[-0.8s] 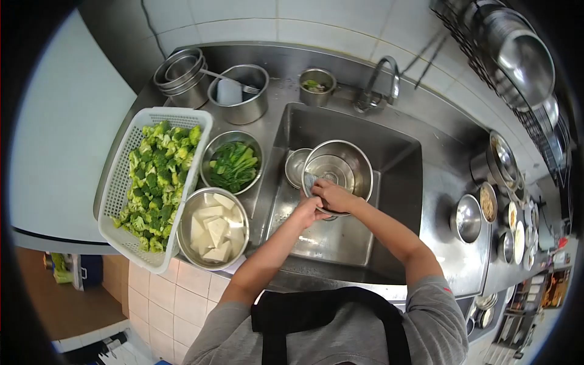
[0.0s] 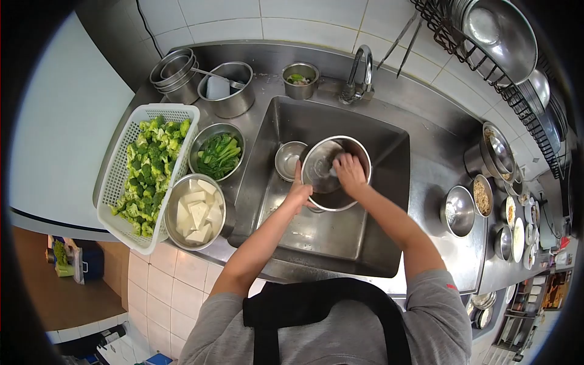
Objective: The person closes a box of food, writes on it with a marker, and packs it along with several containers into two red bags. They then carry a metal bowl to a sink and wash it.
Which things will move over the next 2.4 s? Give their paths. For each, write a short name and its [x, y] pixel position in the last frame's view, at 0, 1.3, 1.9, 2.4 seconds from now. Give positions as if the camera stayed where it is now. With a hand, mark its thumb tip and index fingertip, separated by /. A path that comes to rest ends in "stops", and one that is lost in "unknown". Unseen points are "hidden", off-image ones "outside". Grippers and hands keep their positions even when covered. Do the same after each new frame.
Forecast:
large steel bowl: [336, 173] [330, 168] [306, 176] [306, 171]
green-grey scouring sponge: [337, 167] [328, 170] [335, 187] [222, 69]
left hand: [312, 195]/[299, 166] [306, 191]/[295, 163] [287, 193]/[275, 170] [294, 192]/[282, 178]
right hand: [335, 176]/[334, 167] [328, 171]/[325, 166] [336, 181]/[333, 177] [362, 81]/[369, 80]

